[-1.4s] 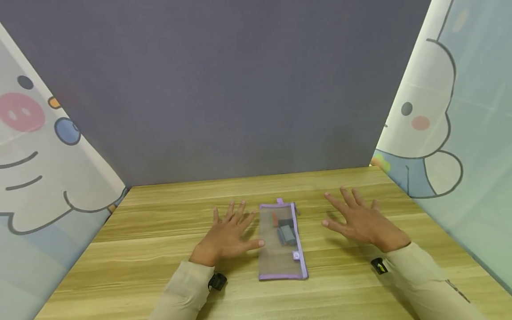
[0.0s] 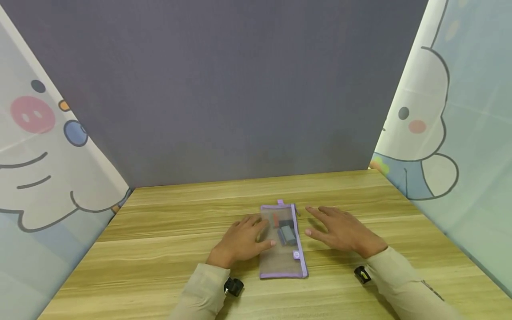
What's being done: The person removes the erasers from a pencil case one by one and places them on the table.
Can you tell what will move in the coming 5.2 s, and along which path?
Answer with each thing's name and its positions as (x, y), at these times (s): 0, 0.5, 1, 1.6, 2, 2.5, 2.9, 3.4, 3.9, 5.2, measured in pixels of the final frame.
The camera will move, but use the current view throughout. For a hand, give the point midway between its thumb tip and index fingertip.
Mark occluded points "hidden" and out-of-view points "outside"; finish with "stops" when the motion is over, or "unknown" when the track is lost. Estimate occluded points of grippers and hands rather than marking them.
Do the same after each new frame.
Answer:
left hand: (271, 235) (272, 237) (277, 236) (282, 236) (289, 240) stops
right hand: (310, 223) (309, 223) (304, 222) (303, 220) (302, 218) (303, 218) (304, 218) (303, 217) (302, 216) (297, 217)

